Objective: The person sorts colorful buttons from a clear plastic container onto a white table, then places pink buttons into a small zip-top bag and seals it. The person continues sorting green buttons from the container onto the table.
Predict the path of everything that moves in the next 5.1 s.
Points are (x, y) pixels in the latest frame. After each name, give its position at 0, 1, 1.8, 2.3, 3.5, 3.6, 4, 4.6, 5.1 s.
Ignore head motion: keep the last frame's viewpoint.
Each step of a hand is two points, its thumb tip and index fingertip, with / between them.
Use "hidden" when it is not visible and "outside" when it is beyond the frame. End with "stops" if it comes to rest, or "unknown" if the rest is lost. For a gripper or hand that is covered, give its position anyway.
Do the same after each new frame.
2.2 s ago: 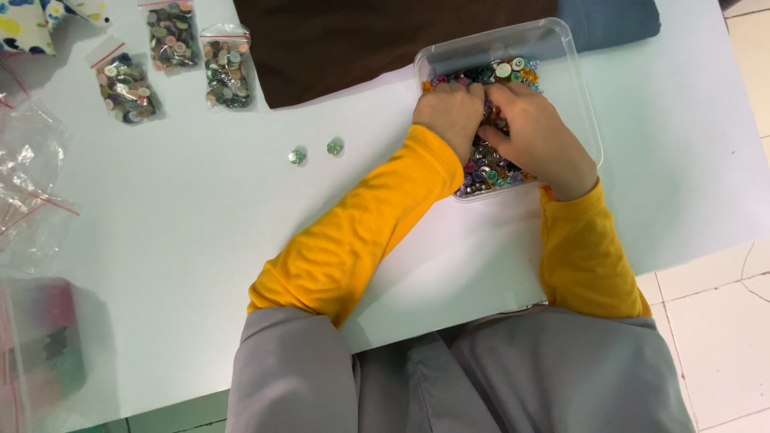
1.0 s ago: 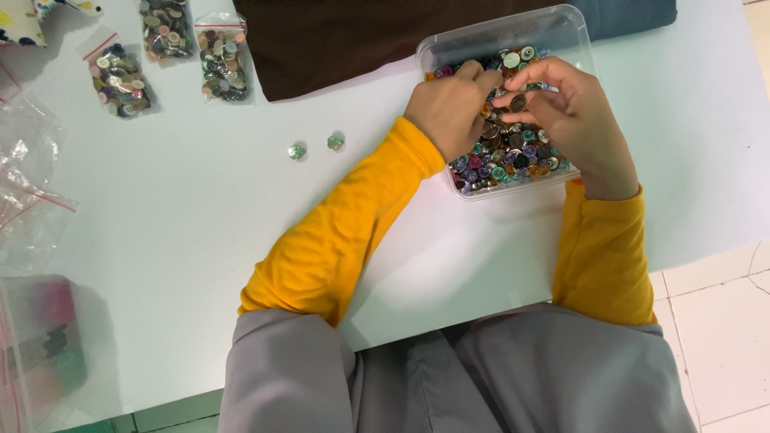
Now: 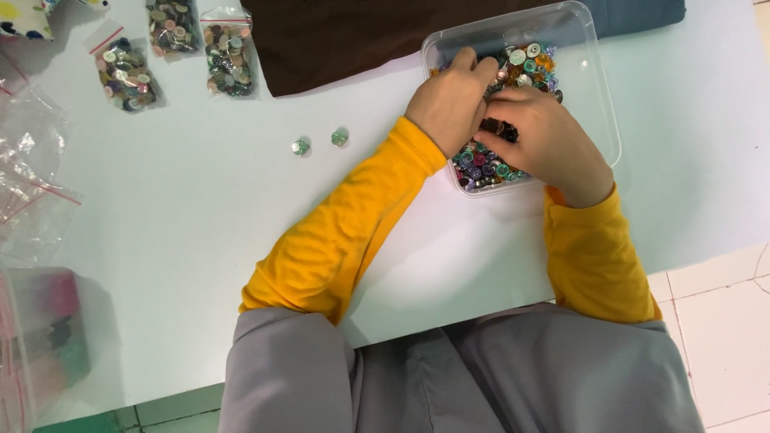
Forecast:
pale green shiny button: hidden hidden (340, 123) (232, 173) stops
pale green shiny button: hidden (505, 113) (466, 118) hidden (261, 161) (257, 159) (261, 159) stops
left hand: (470, 98)/(483, 82) (477, 94)/(487, 82) (337, 128)/(337, 117) (225, 172)/(225, 167) (242, 179)/(226, 158) (242, 181)/(225, 158) (238, 176)/(229, 159) (284, 216)/(271, 194) (493, 123)/(503, 78)
right hand: (475, 133)/(473, 126) (513, 109)/(504, 111) (479, 112)/(470, 116) (269, 176)/(265, 178) (246, 153)/(238, 150) (248, 164)/(240, 160) (254, 169)/(251, 168) (328, 176)/(336, 163) (512, 135)/(516, 88)

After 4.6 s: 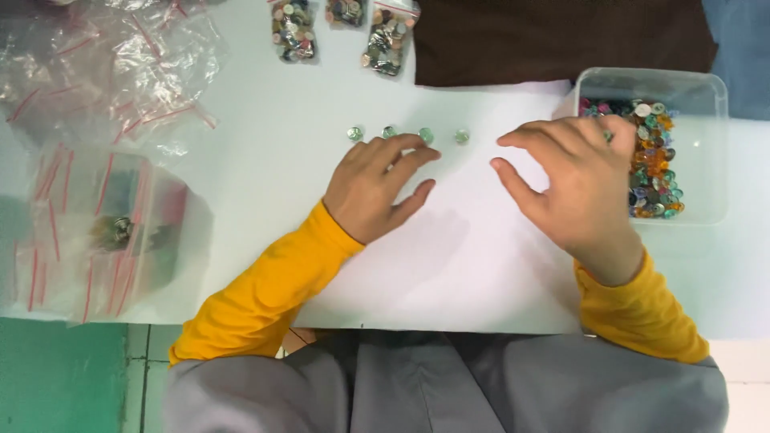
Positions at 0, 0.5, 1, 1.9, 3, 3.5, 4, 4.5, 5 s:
pale green shiny button: hidden hidden hidden (636, 131) (474, 183) (462, 150) stops
left hand: (432, 178)/(433, 155) (600, 157)/(626, 120) (571, 145)/(590, 129) (597, 169)/(600, 149) (431, 163)/(438, 153) (417, 160)/(429, 155) (412, 159)/(422, 153) (438, 168)/(437, 152) (588, 160)/(605, 156)
right hand: (494, 152)/(505, 143) (640, 168)/(656, 128) (614, 151)/(614, 140) (669, 129)/(663, 124) (488, 188)/(488, 183) (467, 153)/(465, 152) (471, 151)/(469, 151) (478, 179)/(481, 160) (632, 175)/(620, 160)

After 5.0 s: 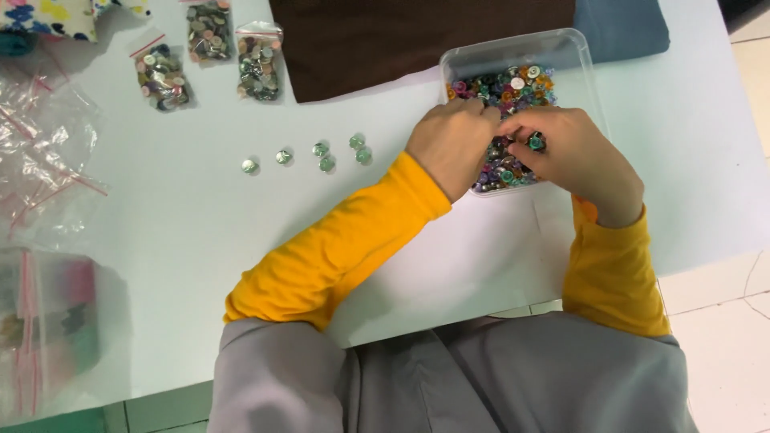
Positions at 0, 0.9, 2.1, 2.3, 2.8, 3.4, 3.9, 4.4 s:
pale green shiny button: hidden hidden hidden (510, 105) (503, 111) (506, 95) (359, 173) (286, 174)
left hand: (473, 141)/(485, 134) (477, 119)/(477, 117) (464, 133)/(469, 133) (492, 128)/(468, 135) (496, 95)/(479, 116) (500, 96)/(504, 91) (283, 176)/(289, 167) (255, 189)/(254, 181)
right hand: (512, 147)/(497, 135) (505, 137)/(503, 122) (515, 120)/(507, 116) (519, 106)/(520, 102) (509, 117)/(519, 111) (508, 98)/(513, 100) (349, 177)/(347, 173) (273, 177)/(279, 181)

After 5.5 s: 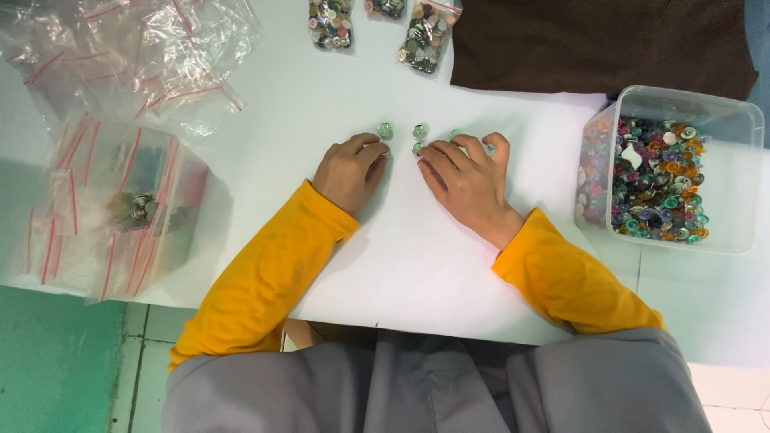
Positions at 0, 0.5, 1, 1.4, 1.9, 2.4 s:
left hand: (382, 159)/(384, 150) (478, 170)/(493, 159) (629, 208)/(649, 190) (622, 191)/(626, 172) (636, 164)/(654, 149) (614, 181)/(629, 181)
right hand: (422, 155)/(423, 152) (491, 177)/(508, 168) (654, 224)/(668, 211) (630, 208)/(648, 178) (686, 168)/(684, 150) (651, 201)/(661, 183)

